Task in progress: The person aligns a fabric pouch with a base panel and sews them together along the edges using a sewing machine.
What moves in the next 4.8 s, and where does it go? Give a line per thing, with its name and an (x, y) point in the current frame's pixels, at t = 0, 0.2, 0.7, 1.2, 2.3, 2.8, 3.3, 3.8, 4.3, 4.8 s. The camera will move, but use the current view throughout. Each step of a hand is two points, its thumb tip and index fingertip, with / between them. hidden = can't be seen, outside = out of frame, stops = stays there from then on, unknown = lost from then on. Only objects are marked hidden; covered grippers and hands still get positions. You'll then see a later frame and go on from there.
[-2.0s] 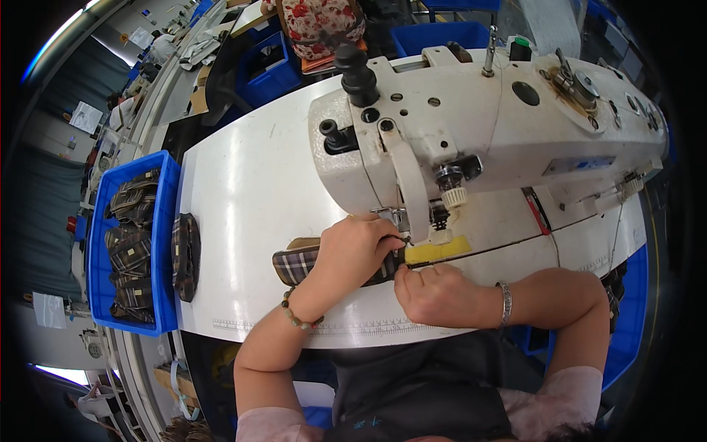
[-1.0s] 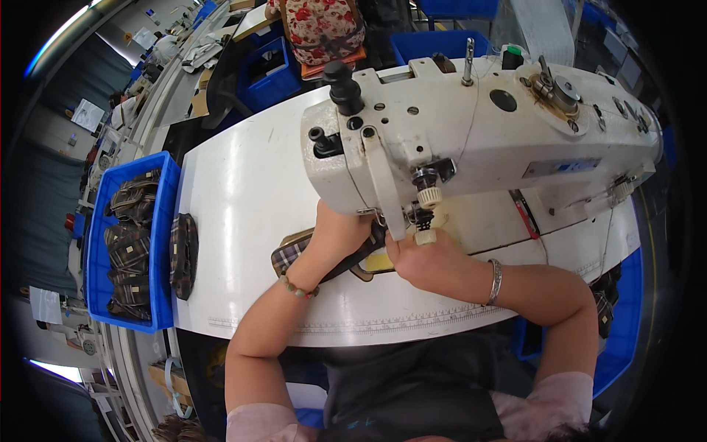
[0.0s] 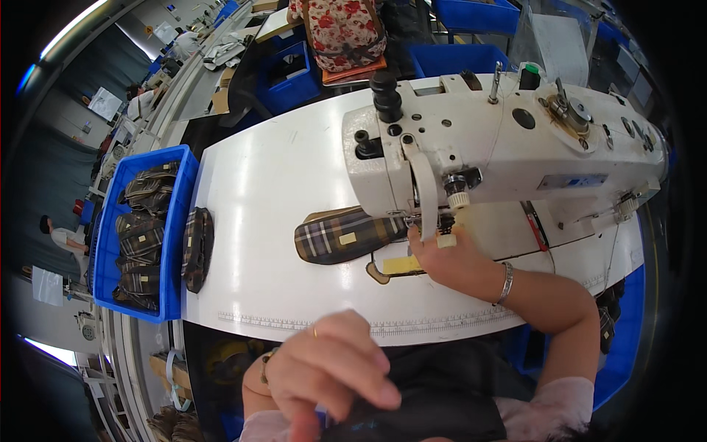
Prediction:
left hand: (288, 437)/(342, 409) outside outside outside (393, 245)/(399, 228) (395, 244)/(401, 225) (399, 234)/(402, 223) (382, 248)/(385, 227) (387, 235)/(382, 222) (382, 233)/(383, 219)
right hand: (429, 255)/(414, 230) (431, 253)/(418, 228) (431, 255)/(415, 227) (427, 255)/(413, 228) (427, 252)/(412, 232) (426, 247)/(418, 230) (423, 243)/(418, 226) (414, 238)/(416, 239) (413, 242)/(416, 239) (423, 241)/(415, 233)

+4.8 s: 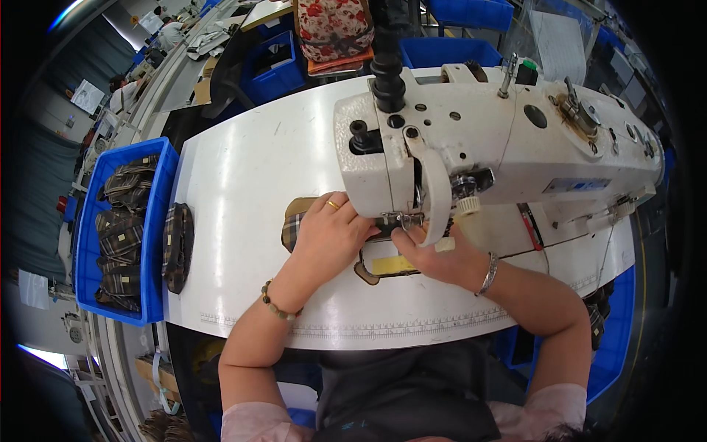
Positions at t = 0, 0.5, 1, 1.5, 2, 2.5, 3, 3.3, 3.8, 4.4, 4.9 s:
brown plaid fabric pouch with tan base panel: (338, 229) (336, 228) (334, 236) (339, 251) (350, 273) (354, 278) (359, 280) (352, 277) (354, 277) (369, 283) (368, 266)
left hand: (369, 230)/(370, 214) (381, 240)/(390, 221) (385, 235)/(389, 216) (389, 225)/(392, 206) (390, 225)/(392, 206) (389, 225)/(382, 196) (384, 221)/(380, 200) (376, 217)/(373, 200) (372, 216)/(370, 200) (379, 255)/(394, 233) (364, 315)/(382, 264)
right hand: (413, 238)/(404, 230) (416, 257)/(401, 236) (415, 260)/(401, 237) (416, 249)/(403, 231) (414, 255)/(404, 244) (414, 261)/(399, 240) (417, 269)/(409, 255) (400, 293)/(401, 282) (397, 296)/(403, 289) (405, 309)/(397, 286) (400, 307)/(392, 284)

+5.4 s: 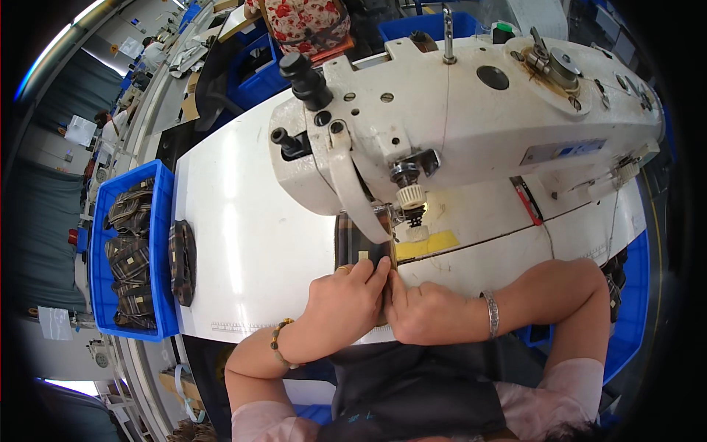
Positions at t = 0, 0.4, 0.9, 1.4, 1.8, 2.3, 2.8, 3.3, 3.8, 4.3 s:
brown plaid fabric pouch with tan base panel: (360, 260) (362, 260) (352, 230) (352, 228) (353, 232) (358, 229) (363, 216) (372, 233) stops
left hand: (373, 293)/(387, 261) (378, 289)/(389, 261) (378, 255)/(382, 231) (366, 266)/(380, 234) (376, 274)/(388, 245) (381, 274)/(392, 246) (380, 244)/(386, 220) (358, 245)/(367, 222) (365, 238)/(369, 229) (354, 236)/(359, 220)
right hand: (406, 307)/(402, 289) (405, 312)/(406, 299) (401, 283)/(399, 268) (403, 285)/(400, 265) (404, 290)/(400, 272) (406, 290)/(400, 274) (404, 264)/(398, 246) (401, 265)/(402, 257) (396, 233)/(396, 226) (407, 234)/(402, 226)

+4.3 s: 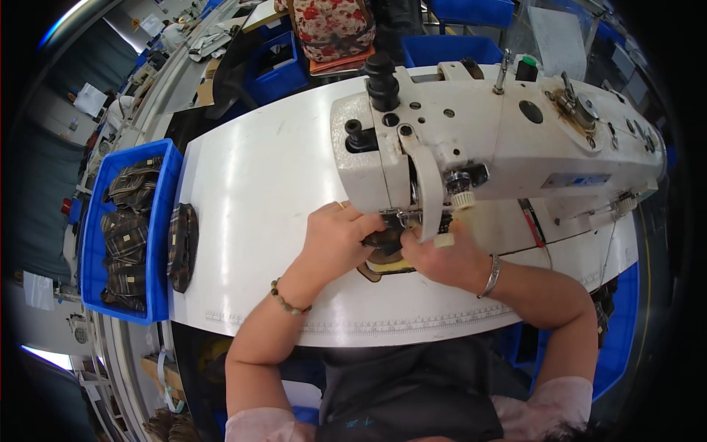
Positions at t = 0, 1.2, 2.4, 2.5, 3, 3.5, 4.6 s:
brown plaid fabric pouch with tan base panel: (383, 234) (385, 238) (373, 226) stops
left hand: (367, 240)/(376, 224) (385, 258)/(398, 248) (385, 228)/(387, 208) (387, 231)/(390, 210) (393, 224)/(395, 201) (393, 232)/(395, 220) (383, 229)/(384, 206)
right hand: (417, 244)/(414, 235) (413, 281)/(406, 262) (414, 254)/(397, 237) (411, 255)/(396, 239) (406, 231)/(407, 230) (411, 240)/(409, 231) (410, 242)/(398, 230)

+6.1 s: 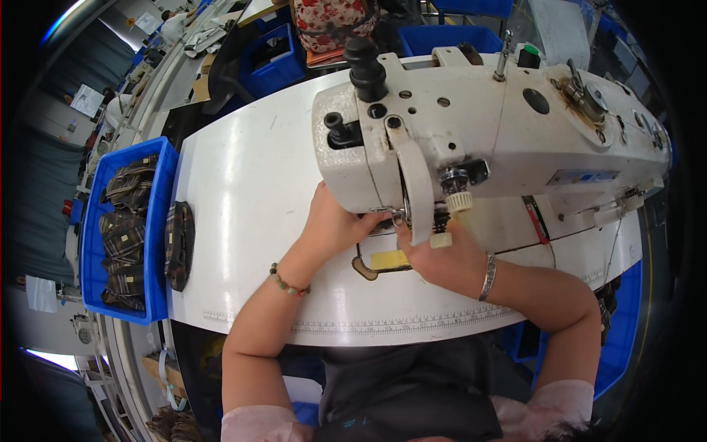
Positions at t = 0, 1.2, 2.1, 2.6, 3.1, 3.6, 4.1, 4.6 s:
brown plaid fabric pouch with tan base panel: (373, 221) (327, 206) (323, 205) (324, 209) (326, 215) (332, 216) (332, 224) (344, 228)
left hand: (386, 219)/(387, 197) (379, 213)/(372, 201) (374, 216)/(374, 195) (379, 213)/(370, 204) (386, 223)/(373, 203) (357, 240)/(363, 218) (351, 218)/(358, 216) (350, 222)/(355, 223)
right hand: (416, 246)/(402, 226) (410, 261)/(391, 235) (408, 258)/(391, 230) (407, 262)/(391, 237) (407, 261)/(410, 254) (406, 258)/(414, 258) (403, 244)/(379, 222) (400, 246)/(399, 229)

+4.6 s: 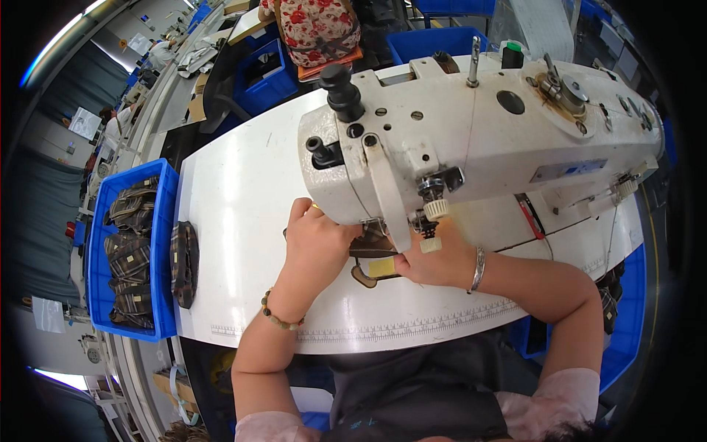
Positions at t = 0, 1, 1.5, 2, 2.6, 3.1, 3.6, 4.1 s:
brown plaid fabric pouch with tan base panel: (341, 239) (334, 243) (328, 239) (326, 234) (326, 237) (328, 244) stops
left hand: (346, 233)/(351, 233) (381, 244)/(388, 234) (374, 241)/(380, 231) (370, 246)/(381, 238) (377, 252)/(387, 238) (377, 243)/(382, 234) (374, 245)/(387, 236) (368, 249)/(390, 234)
right hand: (397, 252)/(394, 236) (407, 250)/(401, 243) (405, 259)/(392, 236) (406, 269)/(394, 252) (409, 269)/(408, 264) (409, 264)/(413, 264) (409, 264)/(393, 248) (410, 267)/(395, 252)

